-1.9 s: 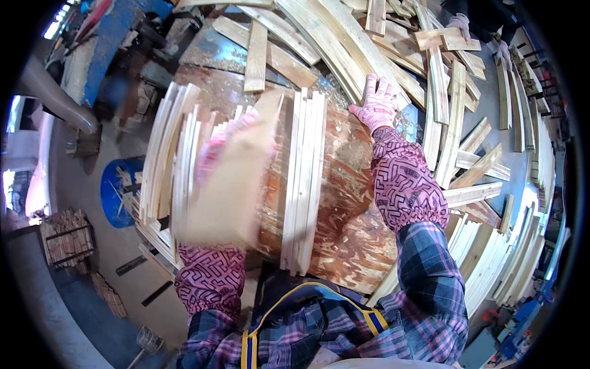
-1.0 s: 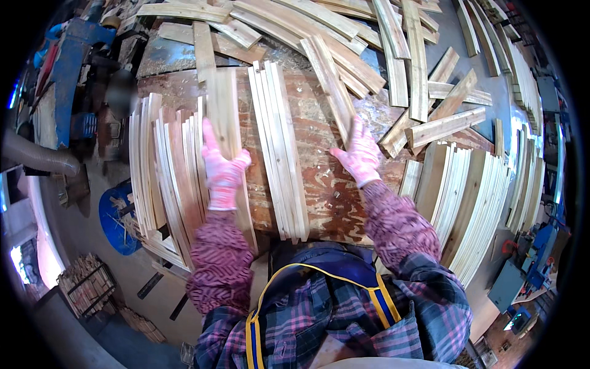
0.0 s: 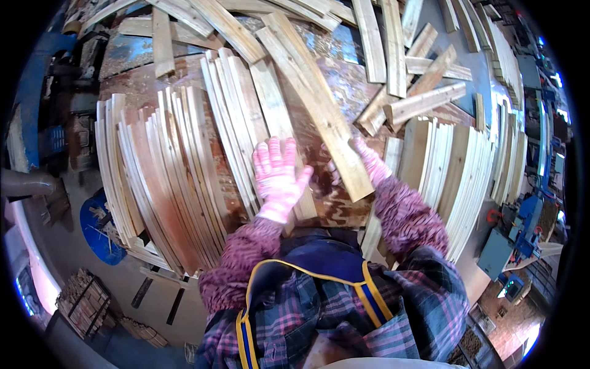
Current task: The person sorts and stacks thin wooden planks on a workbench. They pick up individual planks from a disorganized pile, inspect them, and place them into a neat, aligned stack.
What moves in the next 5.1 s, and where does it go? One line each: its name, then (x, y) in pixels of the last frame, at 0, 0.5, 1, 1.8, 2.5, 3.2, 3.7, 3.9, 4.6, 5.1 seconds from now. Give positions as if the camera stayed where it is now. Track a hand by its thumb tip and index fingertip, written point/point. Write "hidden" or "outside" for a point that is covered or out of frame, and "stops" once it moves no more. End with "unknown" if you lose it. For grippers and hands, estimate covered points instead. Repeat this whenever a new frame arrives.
bunch of pinkish wooden planks: (275, 120) (269, 145) (237, 132) (207, 121) (231, 139) (248, 142) (246, 152) (202, 144) (211, 125) (211, 125)
pair of pale wooden planks: (318, 106) (313, 137) (292, 128) (287, 136) (287, 136) (287, 136) (287, 136) (287, 136) hidden hidden
yellowish wooden plank: hidden hidden (264, 3) outside (295, 127) (307, 127) (319, 110) (310, 107) (310, 120) (310, 128)
whitish wooden plank: (184, 14) (184, 14) (184, 14) (184, 14) (184, 14) (184, 14) (184, 14) (184, 14) (175, 6) outside
left hand: (294, 170)/(282, 138) (284, 172)/(277, 144) (250, 187)/(234, 172) (230, 181)/(206, 163) (232, 160)/(222, 149) (245, 151)/(232, 141) (241, 161)/(239, 156) (219, 182)/(197, 168) (179, 78)/(153, 64) (145, 46)/(152, 52)
right hand: (354, 140)/(334, 150) (326, 191)/(316, 179) (289, 212)/(302, 180) (298, 14)/outside (295, 199)/(301, 173) (314, 157)/(312, 154) (313, 150)/(333, 118) (300, 162)/(303, 132) (203, 48)/(204, 9) outside

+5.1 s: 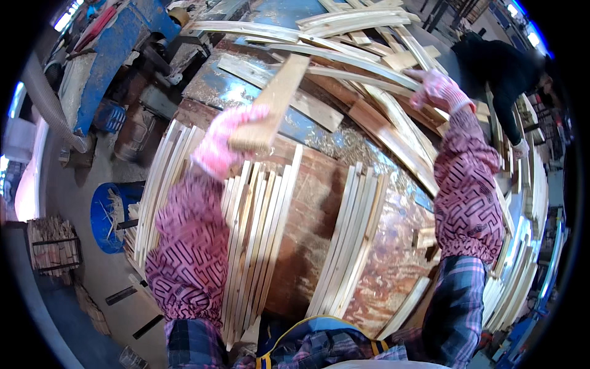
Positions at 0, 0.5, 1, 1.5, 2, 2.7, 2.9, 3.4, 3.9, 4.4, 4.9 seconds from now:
short tan wooden plank: (272, 101) (349, 225) (157, 147) (162, 164) (154, 176) stops
pair of long wooden planks: (355, 66) (415, 210) (374, 250) (364, 271) (364, 271) (364, 271) (364, 271) (364, 271) hidden hidden hidden
pair of pale wooden planks: hidden (313, 87) (313, 87) (306, 79) (345, 124) (389, 251) (384, 261) (378, 243) stops
long pale wooden plank: hidden hidden hidden hidden hidden (395, 121) (395, 121) (395, 121) (418, 132) (359, 172) (331, 231)
whitish wooden plank: hidden hidden hidden hidden hidden (448, 156) (448, 156) (448, 156) (488, 136) (426, 235) (388, 252)
left hand: (262, 111)/(263, 119) (316, 288)/(323, 261) (147, 224)/(138, 212) (150, 229)/(146, 216) (243, 198)/(240, 174) (293, 269)/(290, 242) (302, 273)/(299, 244) (319, 286)/(306, 255) (357, 121)/(375, 98) (326, 236)/(323, 225) (336, 228)/(333, 206)
right hand: (423, 107)/(409, 75) (404, 279)/(401, 267) (345, 304)/(359, 295) (342, 136)/(358, 107) (387, 148)/(357, 154) (363, 300)/(384, 280) (368, 298)/(364, 287) (406, 228)/(420, 208) (474, 152)/(491, 134) (402, 252)/(420, 235) (399, 251)/(406, 242)

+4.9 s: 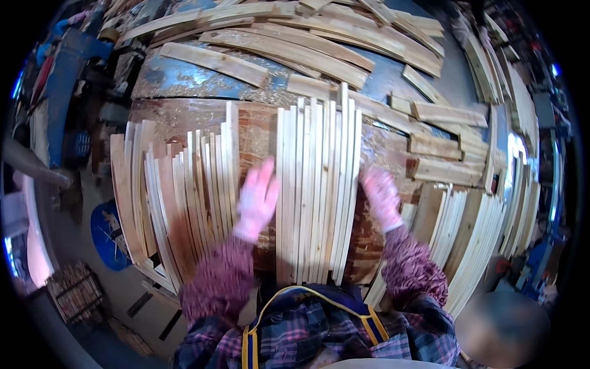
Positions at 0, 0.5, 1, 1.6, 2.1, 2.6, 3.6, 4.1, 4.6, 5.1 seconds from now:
pale plank with dark marks: (215, 62) (196, 65) (200, 107) (240, 127) (269, 178) (267, 169) stops
tan wooden plank: (286, 51) (286, 51) (230, 47) (324, 101) (383, 196) (383, 202) hidden hidden hidden hidden
wooden plank with round knot: hidden hidden hidden (365, 89) (401, 195) (380, 177) (261, 178) (281, 186) (293, 169) (224, 180)
long tan wooden plank: hidden hidden hidden hidden hidden hidden (307, 36) (315, 37) (311, 34) (389, 71)
left hand: (275, 183)/(266, 162) (242, 65)/(209, 68) (219, 126)/(220, 96) (252, 205)/(239, 167) (277, 229)/(259, 204) (354, 213)/(334, 181) (259, 226)/(253, 206) (277, 238)/(266, 212) (305, 246)/(264, 212) (258, 251)/(223, 215)
right hand: (360, 184)/(365, 172) (337, 58)/(334, 37) (303, 62)/(294, 38) (405, 129)/(377, 127) (385, 253)/(369, 245) (374, 237)/(368, 236) (357, 48)/(355, 43) (379, 85)/(379, 82) (371, 37)/(368, 42) (490, 79)/(484, 72)

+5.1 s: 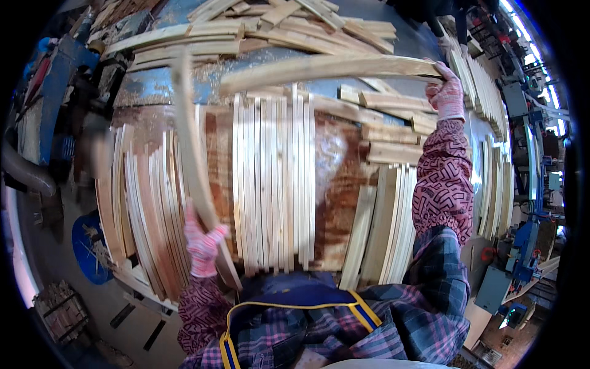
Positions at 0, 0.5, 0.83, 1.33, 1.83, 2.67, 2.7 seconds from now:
wooden plank with round knot: (195, 166) (274, 230) (255, 247) (129, 287) (156, 283) hidden hidden
long tan wooden plank: (332, 67) (287, 199) (264, 213) (121, 273) (153, 275) hidden hidden
left hand: (224, 231)/(194, 199) (248, 301)/(229, 266) (255, 311)/(226, 280) (184, 329)/(161, 318) (175, 295)/(170, 291) (172, 277)/(157, 252) (185, 258)/(173, 232)
right hand: (432, 63)/(426, 58) (330, 112)/(318, 119) (275, 125)/(266, 141) (93, 249)/(98, 237) (114, 268)/(120, 254) (353, 186)/(360, 182) (350, 186)/(357, 179)

